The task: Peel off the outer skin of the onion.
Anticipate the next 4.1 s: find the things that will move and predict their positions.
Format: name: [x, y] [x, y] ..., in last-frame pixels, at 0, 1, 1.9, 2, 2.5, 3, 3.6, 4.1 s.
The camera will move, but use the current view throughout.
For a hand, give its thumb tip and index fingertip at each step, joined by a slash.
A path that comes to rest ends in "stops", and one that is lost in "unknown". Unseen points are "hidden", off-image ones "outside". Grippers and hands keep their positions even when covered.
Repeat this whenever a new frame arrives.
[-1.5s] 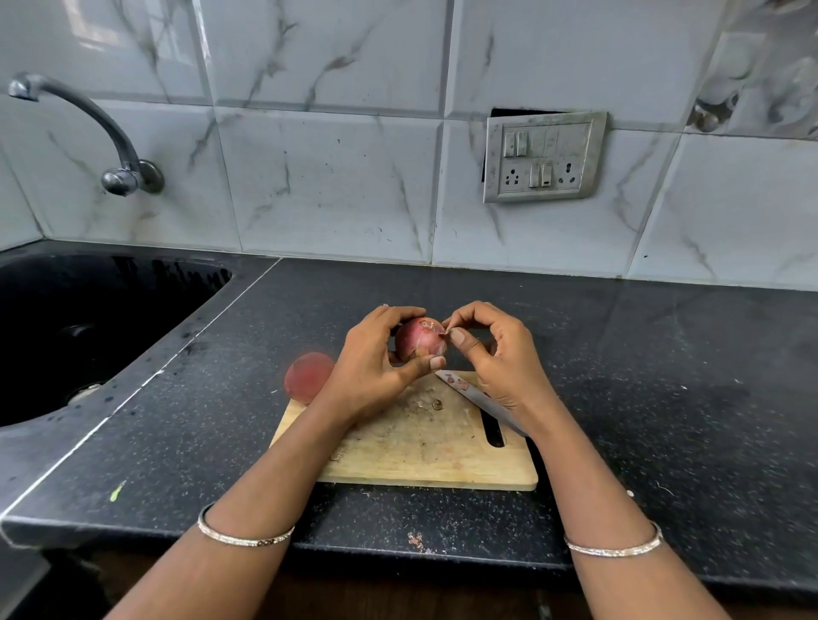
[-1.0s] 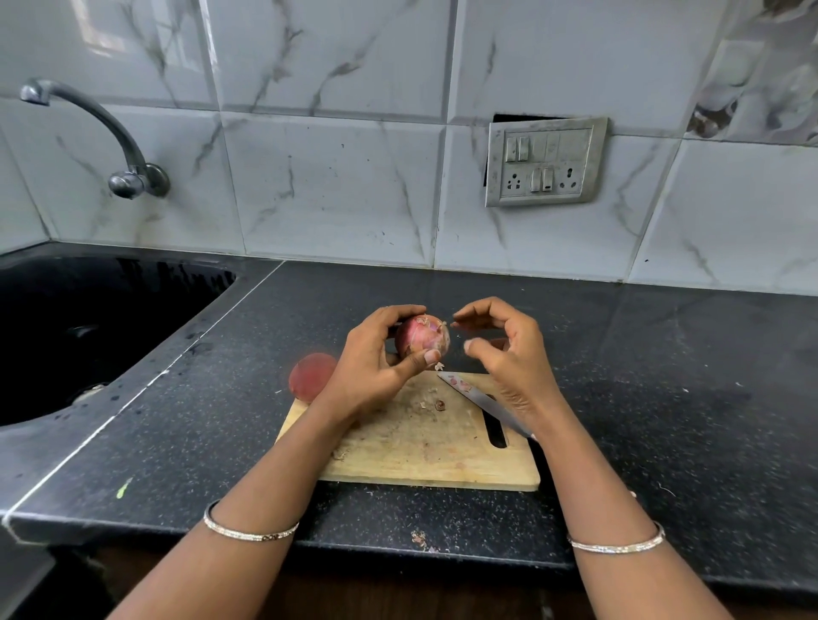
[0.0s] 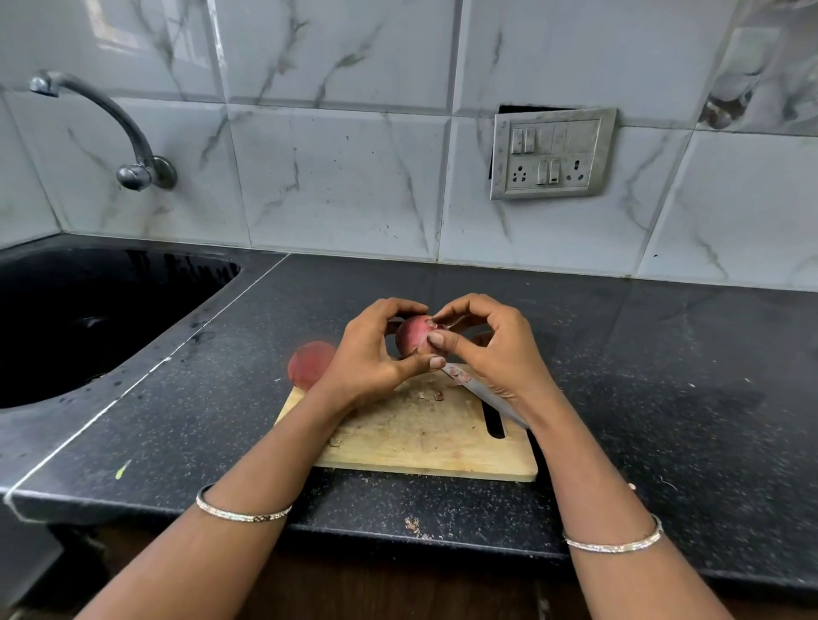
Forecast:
left hand: [445, 360]/[425, 310] [443, 353]/[427, 310] [433, 338]/[416, 301] [434, 342]/[418, 302] [432, 341]/[416, 301] [431, 348]/[419, 307] stops
right hand: [429, 336]/[437, 321] [443, 333]/[442, 332] [437, 323]/[444, 321] [446, 324]/[445, 323] [452, 315]/[450, 314] [447, 328]/[441, 320] [441, 330]/[436, 327] [452, 333]/[442, 333]

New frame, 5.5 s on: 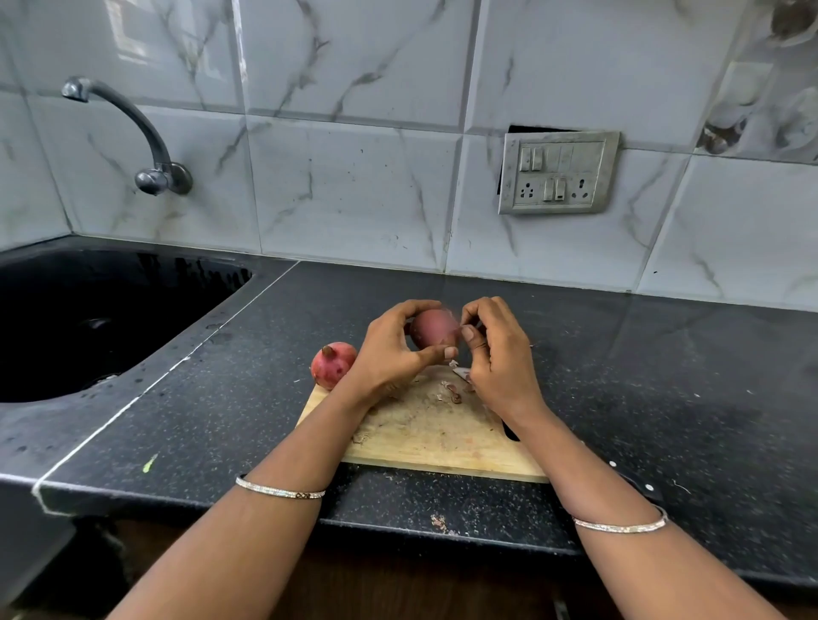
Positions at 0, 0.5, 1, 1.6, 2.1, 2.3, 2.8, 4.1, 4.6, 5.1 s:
piece of onion skin: hidden hidden hidden [473, 332] [484, 320] [475, 347] [457, 404] stops
left hand: [458, 352]/[440, 307] [455, 345]/[437, 304] [459, 351]/[431, 300] [452, 337]/[439, 303] [441, 337]/[443, 316] [434, 327]/[441, 311] [436, 327]/[434, 309] [447, 356]/[440, 318] [449, 359]/[436, 320] [452, 364]/[438, 320]
right hand: [472, 329]/[464, 326] [494, 320]/[487, 318] [462, 324]/[463, 326] [485, 322]/[478, 321] [500, 317]/[494, 316] [488, 330]/[481, 337] [458, 325]/[456, 323] [447, 330]/[448, 322] [448, 335]/[445, 333] [464, 332]/[462, 332]

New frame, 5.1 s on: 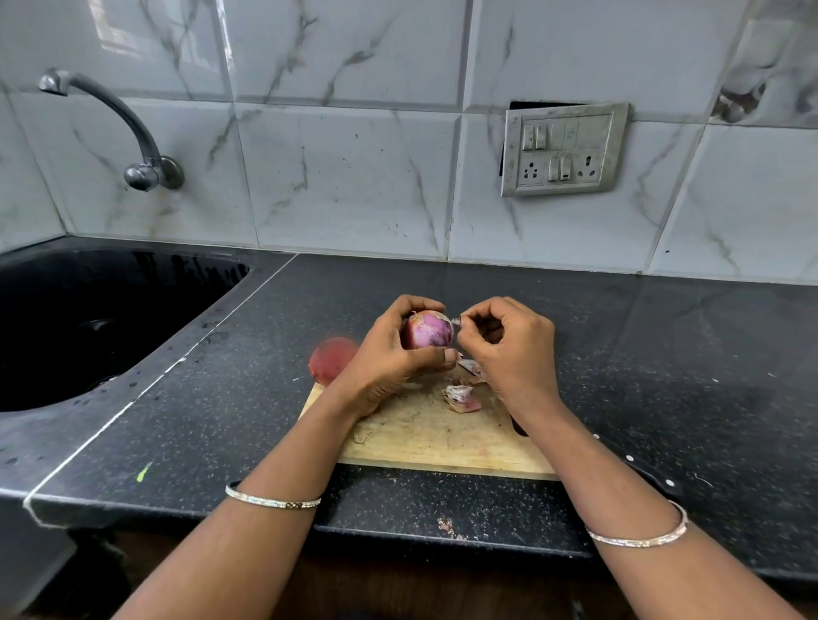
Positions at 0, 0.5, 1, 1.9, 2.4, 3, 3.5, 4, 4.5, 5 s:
red onion: [428, 331] [423, 320] [426, 325] [428, 335] [421, 329] [418, 324] [415, 324] [415, 322] [418, 320] [409, 312]
left hand: [456, 357]/[440, 311] [442, 316]/[436, 308] [417, 287]/[458, 316] [435, 308]/[447, 322] [424, 306]/[443, 315] [419, 302]/[433, 309] [413, 304]/[430, 312] [421, 304]/[426, 306] [425, 304]/[433, 308] [406, 293]/[424, 295]
right hand: [468, 323]/[465, 323] [467, 307]/[459, 324] [442, 322]/[450, 312] [457, 328]/[452, 321] [446, 326]/[446, 315] [443, 322]/[446, 322] [461, 319]/[462, 318] [442, 323]/[443, 323] [448, 324]/[447, 328] [455, 324]/[449, 324]

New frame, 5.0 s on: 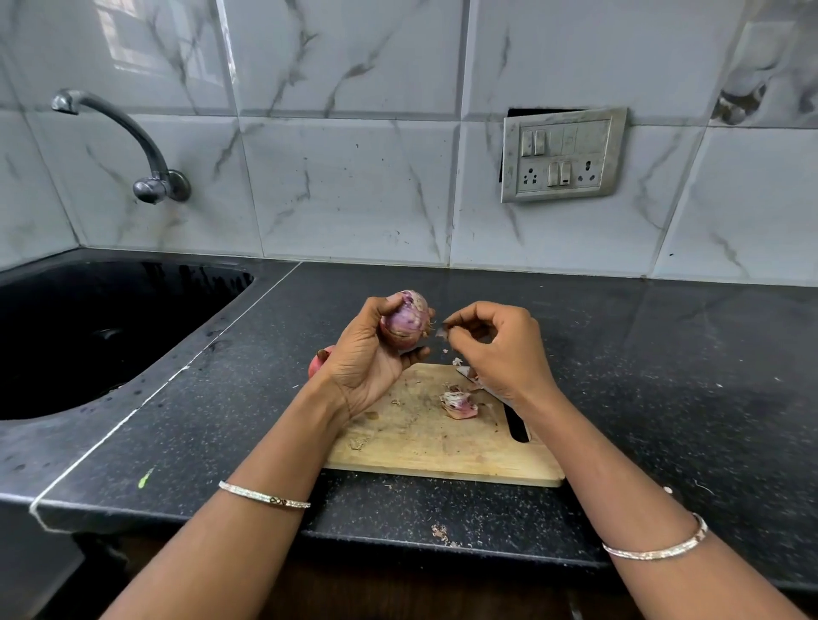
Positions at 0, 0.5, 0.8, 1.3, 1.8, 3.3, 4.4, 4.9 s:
red onion: [405, 320] [409, 323] [412, 323] [415, 325] [414, 324] [414, 326] [409, 332] [415, 337]
left hand: [402, 301]/[420, 302] [409, 306]/[422, 305] [412, 305]/[421, 301] [419, 300]/[423, 302] [412, 291]/[436, 315] [407, 285]/[441, 323] [404, 291]/[438, 334] [416, 297]/[440, 342]
right hand: [452, 330]/[445, 330] [435, 331]/[437, 332] [441, 329]/[438, 332] [444, 329]/[439, 329] [452, 322]/[449, 317] [446, 318]/[443, 308] [431, 326]/[431, 315] [438, 335]/[435, 332]

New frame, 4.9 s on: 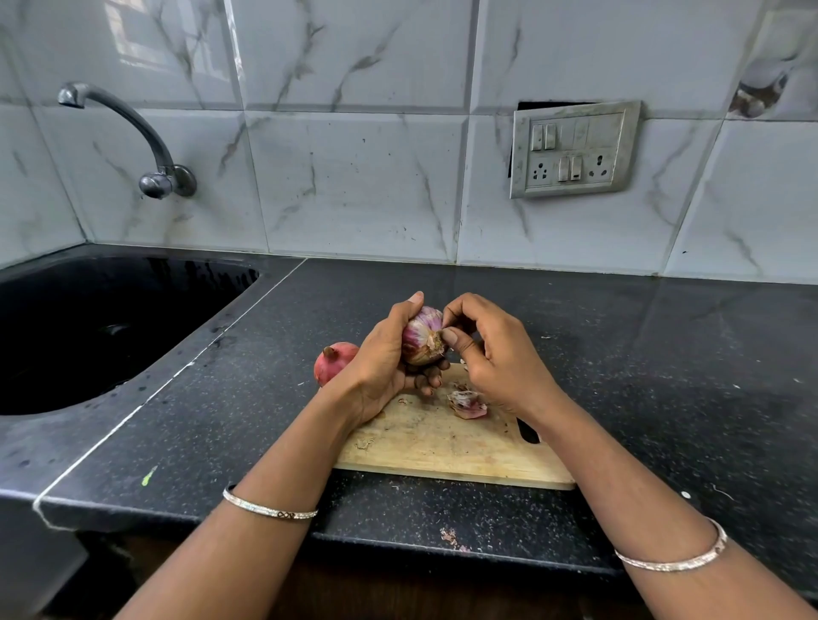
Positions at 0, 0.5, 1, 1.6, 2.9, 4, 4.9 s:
left hand: [424, 294]/[449, 340] [407, 286]/[442, 335] [410, 287]/[446, 333] [409, 286]/[446, 328] stops
right hand: [446, 332]/[444, 330] [449, 331]/[448, 326] [429, 339]/[443, 320] [443, 338]/[445, 337] [439, 331]/[447, 316] [445, 329]/[443, 311] [446, 326]/[446, 313]

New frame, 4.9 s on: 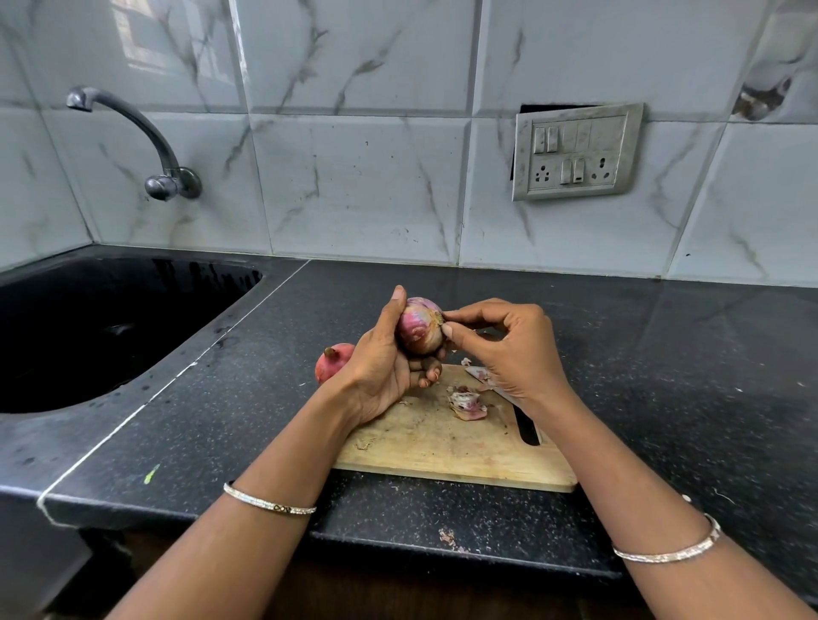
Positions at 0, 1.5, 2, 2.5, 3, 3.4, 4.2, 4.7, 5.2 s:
right hand: [447, 327]/[447, 314] [451, 331]/[448, 329] [436, 334]/[444, 315] [447, 331]/[448, 328] [453, 330]/[451, 332] [444, 327]/[449, 313] [453, 325]/[451, 316] [450, 325]/[449, 319] [453, 322]/[453, 310]

